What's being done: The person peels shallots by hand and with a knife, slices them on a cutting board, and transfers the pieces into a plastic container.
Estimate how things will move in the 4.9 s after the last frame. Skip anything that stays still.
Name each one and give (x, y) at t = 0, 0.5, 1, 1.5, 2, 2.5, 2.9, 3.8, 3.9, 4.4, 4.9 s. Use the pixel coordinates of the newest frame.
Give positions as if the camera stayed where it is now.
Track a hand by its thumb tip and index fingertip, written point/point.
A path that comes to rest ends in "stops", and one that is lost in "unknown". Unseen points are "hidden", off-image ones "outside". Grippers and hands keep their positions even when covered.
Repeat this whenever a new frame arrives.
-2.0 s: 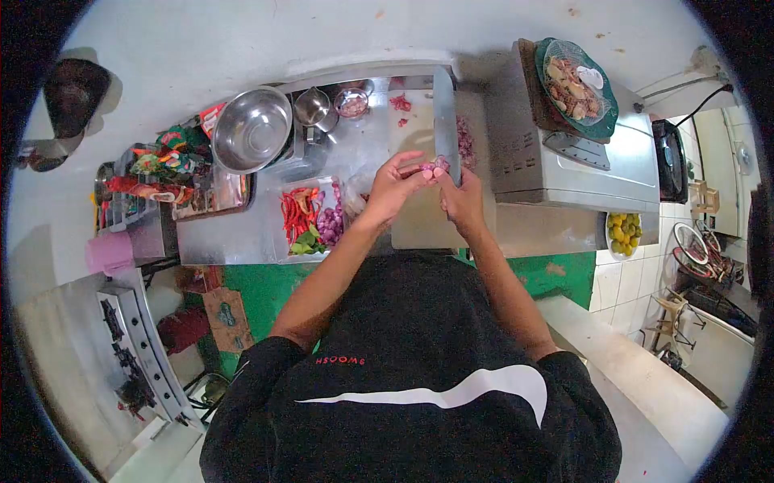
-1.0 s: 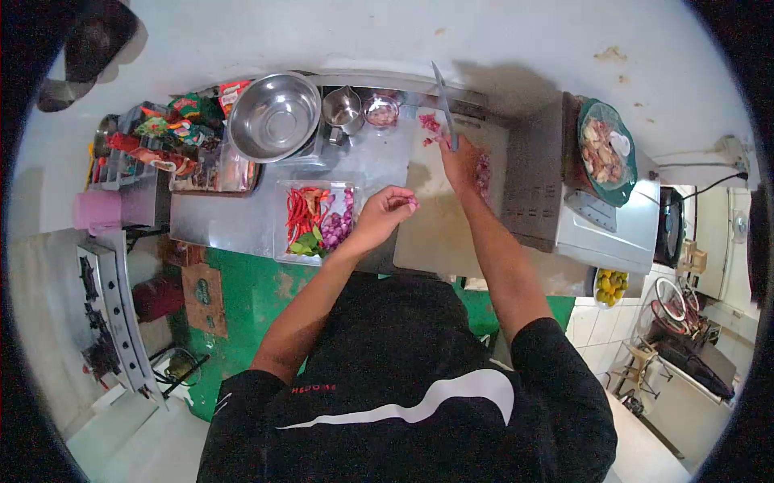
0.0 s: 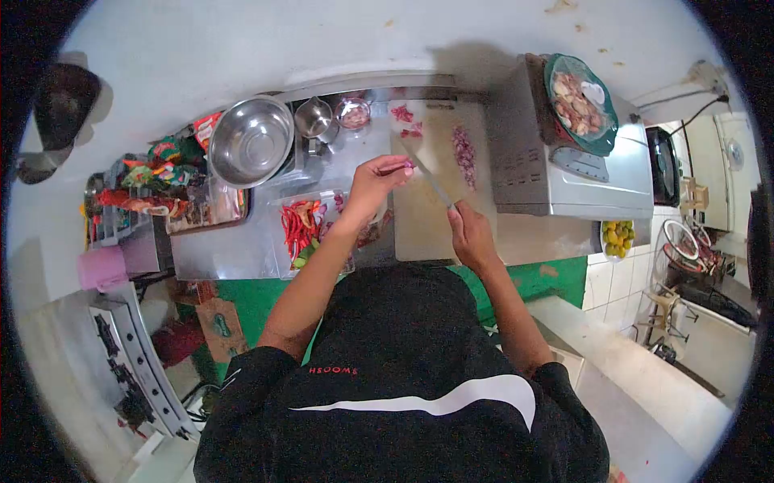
large kitchen knife: (431, 180) (421, 179) (416, 181) (432, 132) (428, 129) (441, 120) (442, 114) (434, 110) (435, 114) (429, 119) (443, 112)
purple shallot: (408, 165) (401, 180) (395, 184) (421, 181) (420, 188) (416, 179) (405, 173) (357, 179) (360, 174) (399, 170) (423, 166)
left hand: (406, 172)/(407, 162) (405, 178)/(409, 165) (397, 178)/(402, 167) (416, 183)/(420, 180) (415, 193)/(418, 188) (416, 188)/(416, 175) (405, 183)/(406, 170) (359, 187)/(358, 176) (363, 183)/(362, 172) (401, 176)/(401, 164) (423, 176)/(421, 161)
right hand: (454, 210)/(455, 213) (457, 212)/(464, 210) (454, 208)/(461, 203) (425, 191)/(435, 181) (426, 184)/(426, 188) (429, 177)/(426, 183) (427, 168)/(425, 175) (420, 134)/(426, 140) (420, 141)/(426, 144) (405, 169)/(405, 172) (437, 169)/(438, 171)

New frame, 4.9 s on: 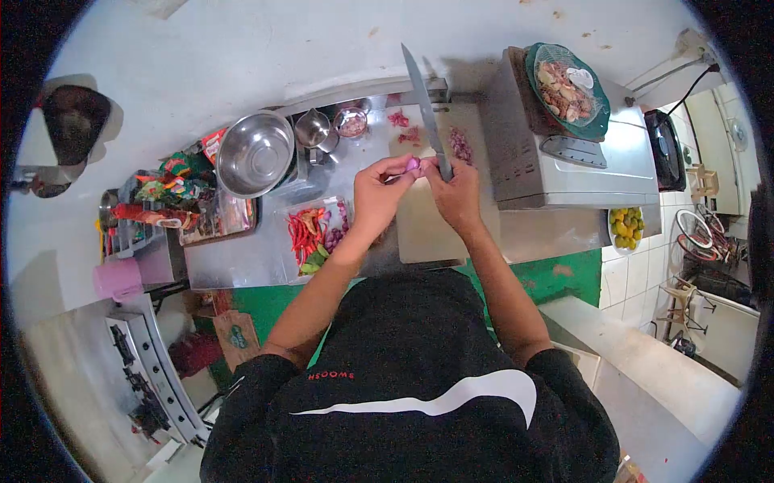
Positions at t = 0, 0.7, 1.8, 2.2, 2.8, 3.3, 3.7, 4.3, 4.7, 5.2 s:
large kitchen knife: (427, 111) (426, 155) (455, 107) (426, 110) (395, 115) (421, 94) (404, 101) (422, 102) (405, 108) (402, 145)
purple shallot: (412, 165) (423, 166) (428, 165) (418, 173) (408, 172) (402, 168) (395, 167) (373, 155) (374, 162) (380, 154)
left hand: (414, 175)/(410, 160) (423, 167)/(423, 156) (427, 172)/(425, 164) (418, 177)/(415, 171) (408, 178)/(406, 171) (396, 176)/(401, 160) (398, 175)/(399, 160) (369, 160)/(377, 151) (362, 163)/(373, 157) (370, 158)/(379, 151)
right hand: (426, 166)/(428, 169) (468, 192)/(465, 196) (444, 173)/(450, 176) (431, 170)/(431, 173) (416, 172)/(426, 167) (424, 156)/(423, 163) (409, 159)/(412, 165) (416, 143)/(421, 145) (414, 140)/(425, 141) (436, 175)/(443, 185)

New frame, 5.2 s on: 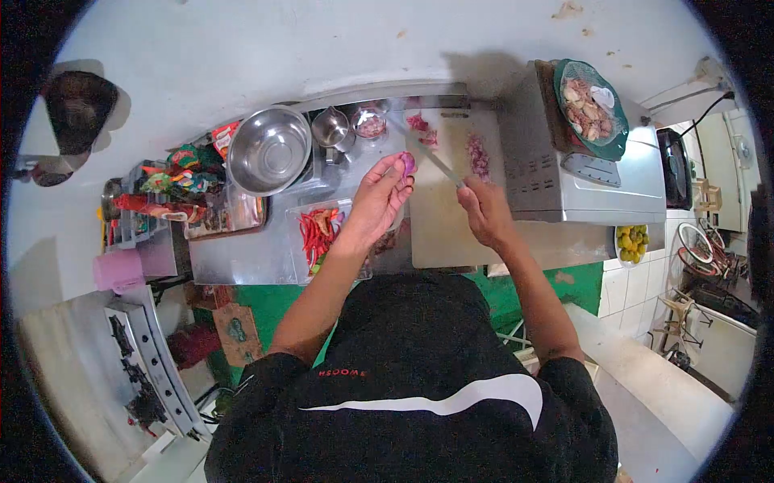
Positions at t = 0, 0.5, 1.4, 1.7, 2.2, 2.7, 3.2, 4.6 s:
large kitchen knife: (429, 155) (413, 174) (438, 171) (424, 180) (458, 162) (453, 164) (448, 161) (461, 115)
purple shallot: (406, 162) (415, 181) (430, 181) (427, 183) (427, 166) (429, 166) (427, 167) (439, 183)
left hand: (396, 165)/(405, 158) (409, 181)/(416, 166) (421, 188)/(427, 178) (426, 182)/(428, 166) (422, 180)/(423, 160) (425, 179)/(425, 164) (423, 180)/(421, 159) (434, 192)/(434, 177)
right hand: (463, 187)/(467, 197) (461, 209)/(474, 210) (479, 208)/(490, 206) (475, 215)/(487, 215) (489, 200)/(492, 214) (483, 200)/(485, 214) (480, 198)/(482, 215) (455, 192)/(464, 194)

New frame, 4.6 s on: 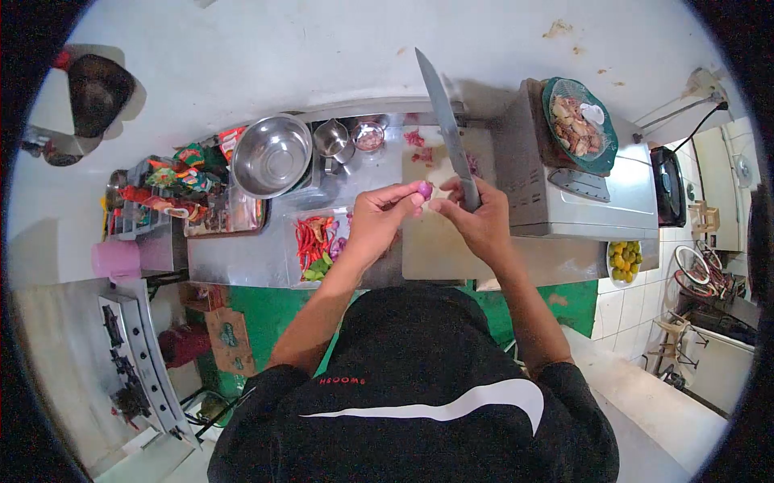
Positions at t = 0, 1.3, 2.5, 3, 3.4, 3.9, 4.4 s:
large kitchen knife: (447, 126) (440, 131) (474, 148) (474, 137) (509, 136) (486, 137) (502, 143)
purple shallot: (424, 190) (380, 194) (438, 208) (451, 208) (452, 209) (476, 219) (472, 216)
left hand: (419, 197)/(421, 184) (371, 190)/(382, 182) (436, 215)/(438, 204) (445, 208)/(455, 206) (449, 213)/(453, 201) (474, 219)/(475, 205) (467, 218)/(472, 205)
right hand: (438, 197)/(448, 201) (431, 158)/(439, 158) (451, 199)/(449, 207) (463, 192)/(464, 211) (498, 193)/(495, 208) (486, 210)/(483, 209) (492, 203)/(486, 206)

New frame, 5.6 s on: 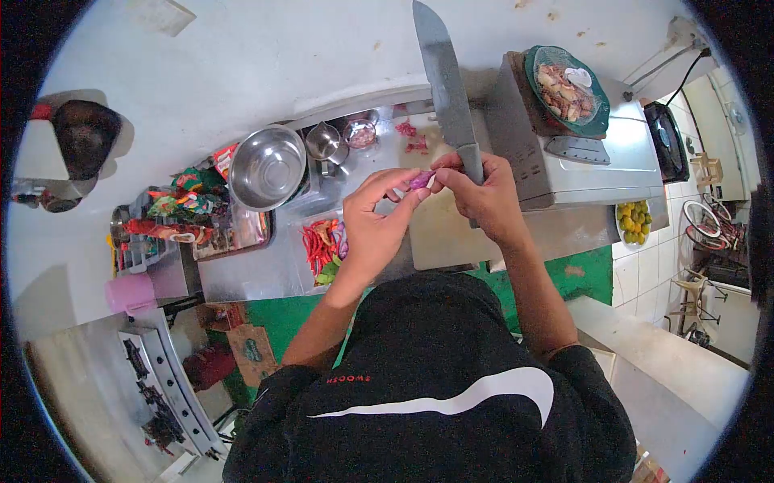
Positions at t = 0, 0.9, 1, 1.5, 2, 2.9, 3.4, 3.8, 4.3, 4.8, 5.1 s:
large kitchen knife: (450, 97) (414, 118) (413, 126) (439, 121) (455, 120) (412, 109) (443, 159) (449, 204) (446, 209) (442, 206) (431, 190)
purple shallot: (421, 181) (418, 186) (423, 186) (446, 190) (457, 197) (414, 191) (417, 190) (434, 208) stops
left hand: (420, 195)/(417, 173) (418, 192)/(423, 169) (422, 193)/(427, 170) (446, 199)/(447, 174) (454, 204)/(455, 185) (412, 202)/(407, 185) (422, 196)/(418, 188) (439, 212)/(433, 206) stops
right hand: (441, 174)/(437, 174) (444, 191)/(446, 199) (445, 200)/(449, 205) (470, 201)/(469, 206) (481, 198)/(478, 199) (420, 142)/(430, 147) (459, 190)/(463, 210) (463, 231)/(466, 241) (459, 235)/(463, 242) (457, 230)/(461, 241) (448, 217)/(452, 223)

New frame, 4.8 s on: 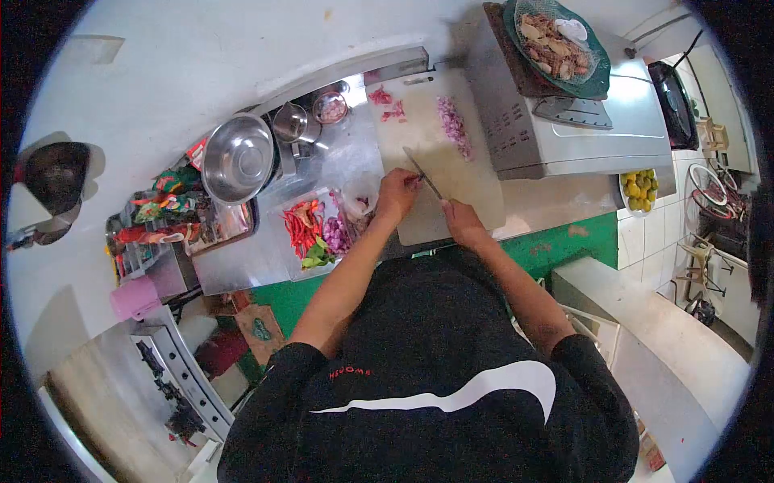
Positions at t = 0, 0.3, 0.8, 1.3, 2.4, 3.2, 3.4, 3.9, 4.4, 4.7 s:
large kitchen knife: (424, 176) (412, 160) (430, 149) (422, 138) (423, 114) (463, 169) (467, 180) (474, 195) (434, 188) (418, 151)
purple shallot: (415, 180) (415, 180) (408, 180) (416, 181) (397, 167) (393, 134) (392, 127) (390, 111) (377, 192) (370, 244)
left hand: (417, 183)/(415, 177) (418, 183)/(414, 177) (409, 179)/(409, 173) (416, 184)/(415, 177) (388, 166)/(396, 156) (435, 202)/(430, 200) (441, 207)/(438, 205) (403, 105)/(396, 111) (423, 220)/(423, 218) (371, 241)/(371, 238)
right hand: (442, 202)/(449, 212) (431, 188)/(438, 193) (437, 180)/(448, 187) (426, 174)/(428, 184) (425, 158)/(431, 166) (459, 195)/(472, 201) (465, 208)/(475, 214) (474, 222)/(482, 228) (452, 208)/(463, 205) (438, 172)/(448, 176)

